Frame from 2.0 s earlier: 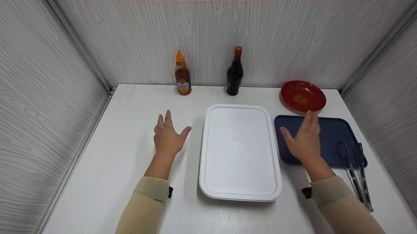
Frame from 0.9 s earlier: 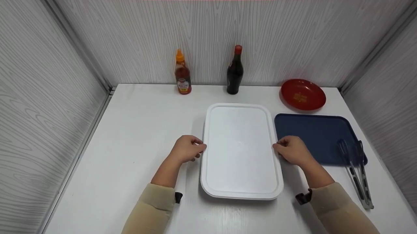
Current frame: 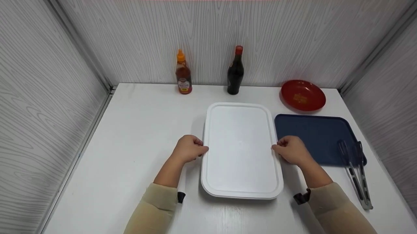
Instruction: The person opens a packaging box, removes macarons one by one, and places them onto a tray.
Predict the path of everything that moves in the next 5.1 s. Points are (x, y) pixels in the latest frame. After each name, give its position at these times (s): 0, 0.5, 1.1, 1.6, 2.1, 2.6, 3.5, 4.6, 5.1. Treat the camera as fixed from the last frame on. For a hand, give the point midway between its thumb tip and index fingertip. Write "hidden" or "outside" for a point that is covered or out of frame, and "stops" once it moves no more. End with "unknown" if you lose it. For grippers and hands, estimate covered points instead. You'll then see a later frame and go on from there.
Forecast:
white plastic box lid: (241, 149) (240, 145) (228, 138) (216, 135) (207, 138) (187, 136) (163, 138) (157, 145) (159, 144)
left hand: (202, 144) (200, 140) (188, 133) (177, 133) (166, 136) (147, 134) (125, 135) (122, 142) (125, 142)
right hand: (273, 144) (272, 141) (262, 133) (251, 132) (242, 134) (224, 135) (196, 138) (178, 139) (176, 139)

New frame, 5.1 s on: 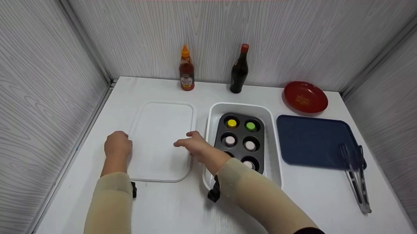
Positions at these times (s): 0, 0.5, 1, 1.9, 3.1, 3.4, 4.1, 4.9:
metal tongs: (356, 176) (356, 176) (356, 176) hidden (357, 176) (349, 166) (328, 139) (277, 137)
left hand: (125, 136) (131, 128) (194, 140) (212, 175) stops
right hand: (178, 136) (181, 131) (209, 110) (343, 107) (354, 178) unknown

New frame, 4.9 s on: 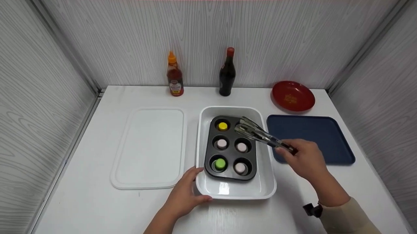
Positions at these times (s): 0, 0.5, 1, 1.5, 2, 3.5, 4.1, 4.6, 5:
metal tongs: (267, 138) (251, 151) (244, 160) (243, 162) (240, 163) (262, 139) (285, 122) (293, 124) (294, 125)
green macaron: (220, 163) (220, 163) (220, 163) (220, 163) (219, 163) (239, 128) (264, 110) (274, 112) (276, 114)
right hand: (275, 144) (260, 155) (253, 161) (252, 163) (250, 166) (271, 143) (293, 130) (299, 130) (299, 131)

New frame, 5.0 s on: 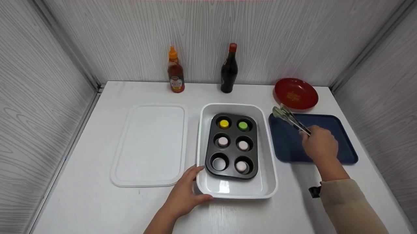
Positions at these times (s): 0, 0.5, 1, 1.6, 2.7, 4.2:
metal tongs: (297, 124) (297, 127) (296, 128) (299, 127) (288, 121) (251, 137)
right hand: (302, 129) (301, 132) (299, 135) (302, 134) (291, 125) (257, 139)

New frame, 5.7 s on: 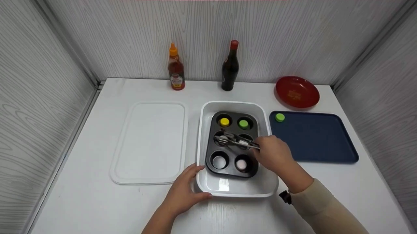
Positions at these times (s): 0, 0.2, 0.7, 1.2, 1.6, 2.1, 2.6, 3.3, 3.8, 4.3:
metal tongs: (244, 142) (244, 142) (243, 143) (248, 141) (254, 135) (276, 126) (302, 122) (322, 121) (324, 127) (320, 129)
pale pink macaron: (222, 139) (222, 139) (222, 139) (225, 133) (231, 125) (254, 114) (280, 107) (304, 103) (308, 111) (304, 115)
right hand: (251, 147) (250, 148) (249, 148) (254, 144) (260, 138) (282, 131) (308, 126) (326, 125) (326, 131) (323, 132)

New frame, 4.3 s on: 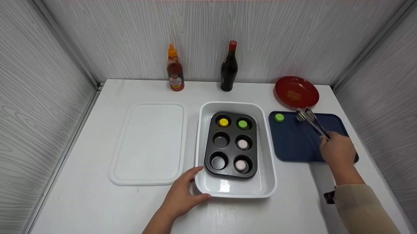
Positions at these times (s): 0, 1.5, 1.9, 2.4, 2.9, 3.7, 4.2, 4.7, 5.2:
metal tongs: (319, 129) (307, 123) (296, 122) (279, 119) (264, 119) (247, 123) (244, 126) stops
right hand: (322, 132) (310, 129) (299, 127) (283, 123) (270, 124) (252, 127) (249, 130) (246, 131) (245, 129)

